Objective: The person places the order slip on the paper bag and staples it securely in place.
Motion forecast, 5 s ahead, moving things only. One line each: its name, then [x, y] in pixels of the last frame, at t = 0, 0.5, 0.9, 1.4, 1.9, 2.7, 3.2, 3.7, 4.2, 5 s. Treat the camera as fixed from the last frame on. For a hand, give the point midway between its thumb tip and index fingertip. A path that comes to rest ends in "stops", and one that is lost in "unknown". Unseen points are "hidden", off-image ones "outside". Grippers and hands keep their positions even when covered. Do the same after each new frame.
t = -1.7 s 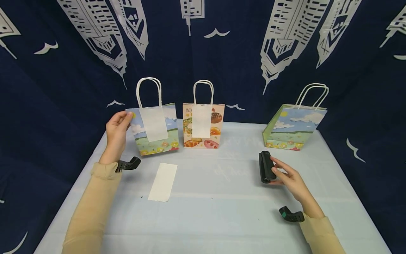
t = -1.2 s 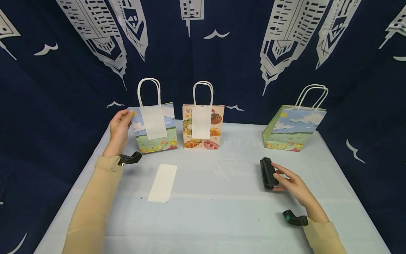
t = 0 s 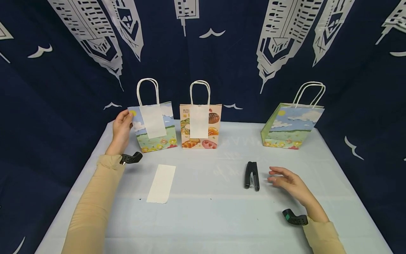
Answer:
left hand: [136, 112] [135, 112] [135, 112] [133, 115] [127, 118] [138, 133] [143, 141] [150, 147] [154, 151] [162, 159]
right hand: [275, 174] [274, 173] [275, 172] [275, 170] [275, 165] [280, 152] [284, 146] [289, 139] [294, 132] [306, 121]

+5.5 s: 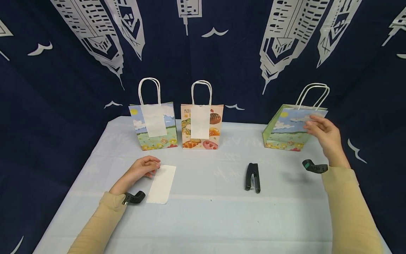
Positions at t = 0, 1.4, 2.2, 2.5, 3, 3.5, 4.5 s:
right hand: [311, 120] [317, 121] [326, 119] [326, 118] [323, 117] [325, 117] [325, 122]

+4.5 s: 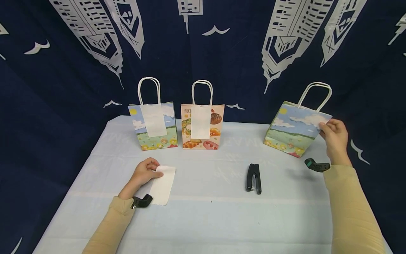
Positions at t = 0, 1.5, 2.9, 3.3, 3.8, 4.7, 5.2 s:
white order slip: [162, 185] [173, 172] [192, 169] [198, 167] [202, 167] [203, 161] [206, 160]
landscape-print paper bag: [296, 130] [284, 132] [258, 139] [248, 144] [236, 149] [219, 159] [214, 162]
left hand: [165, 169] [174, 156] [192, 153] [197, 152] [201, 150] stops
right hand: [328, 123] [316, 121] [289, 125] [278, 129] [265, 132] [247, 142] [242, 149]

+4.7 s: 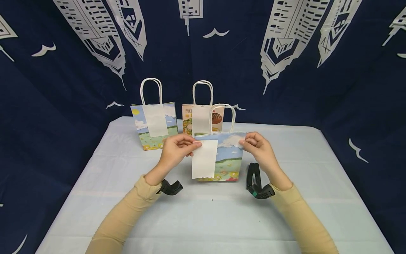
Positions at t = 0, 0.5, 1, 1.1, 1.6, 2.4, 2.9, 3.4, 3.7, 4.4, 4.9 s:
white order slip: [204, 159] [207, 158] [210, 160] [210, 160] [212, 161] stops
left hand: [203, 144] [205, 146] [208, 148] [209, 148] [211, 149] [208, 149] [199, 139] [205, 135] [211, 143] [213, 147] [213, 147]
right hand: [247, 141] [242, 147] [237, 147] [236, 147] [230, 143] [226, 142] [226, 143] [226, 143] [226, 144] [226, 144] [229, 145]

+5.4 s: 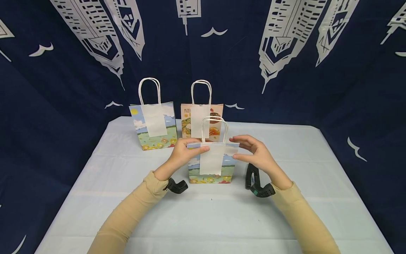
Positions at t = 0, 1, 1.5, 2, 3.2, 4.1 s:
right hand: [237, 147] [256, 157] [260, 159] [260, 162] [260, 166] [262, 168]

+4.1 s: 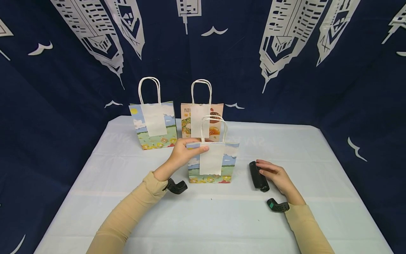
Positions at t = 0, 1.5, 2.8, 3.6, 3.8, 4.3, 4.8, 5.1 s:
black stapler: [259, 176] [260, 171] [250, 141] [236, 139] [233, 137] [227, 134] [218, 132] [216, 134]
right hand: [262, 168] [264, 161] [254, 132] [244, 131] [241, 129] [235, 128] [226, 126] [224, 128]

